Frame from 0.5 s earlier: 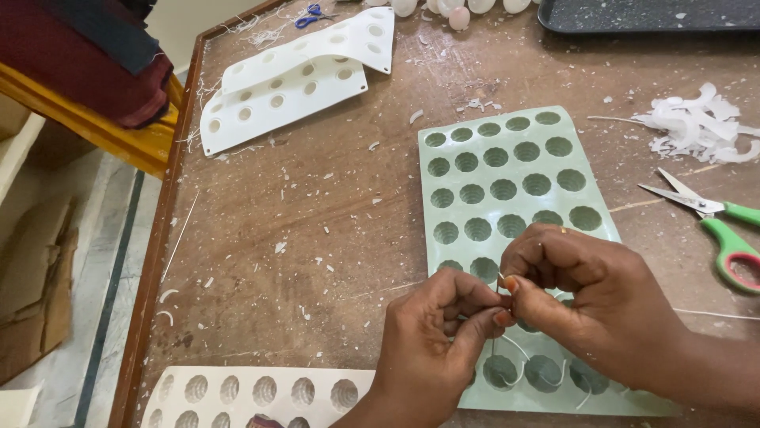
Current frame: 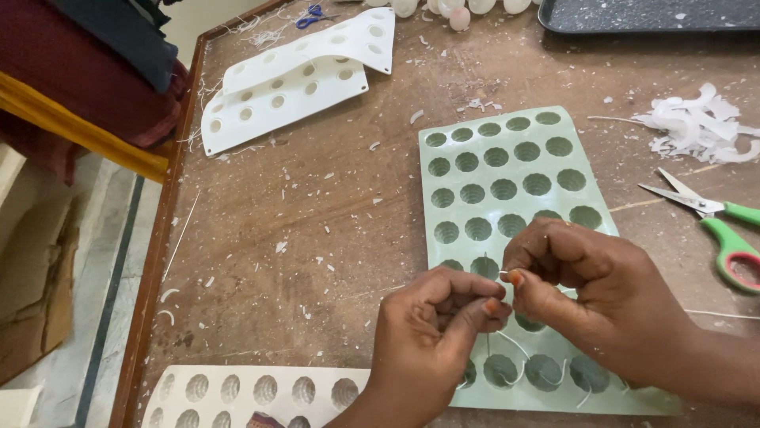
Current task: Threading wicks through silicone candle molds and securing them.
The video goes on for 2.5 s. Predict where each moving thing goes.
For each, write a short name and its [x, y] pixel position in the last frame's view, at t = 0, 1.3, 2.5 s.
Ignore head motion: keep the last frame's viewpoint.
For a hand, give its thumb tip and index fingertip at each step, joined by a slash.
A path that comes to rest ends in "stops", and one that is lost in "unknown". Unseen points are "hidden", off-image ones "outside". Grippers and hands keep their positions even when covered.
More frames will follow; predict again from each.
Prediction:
long thin metal needle: [487, 303] [479, 306] [465, 308]
long white wick string: [505, 273] [527, 290] [528, 267]
left hand: [489, 305]/[496, 295] [498, 309]/[495, 306] [475, 289]/[485, 288]
right hand: [519, 285]/[520, 280] [515, 309]/[515, 299] [540, 274]/[535, 266]

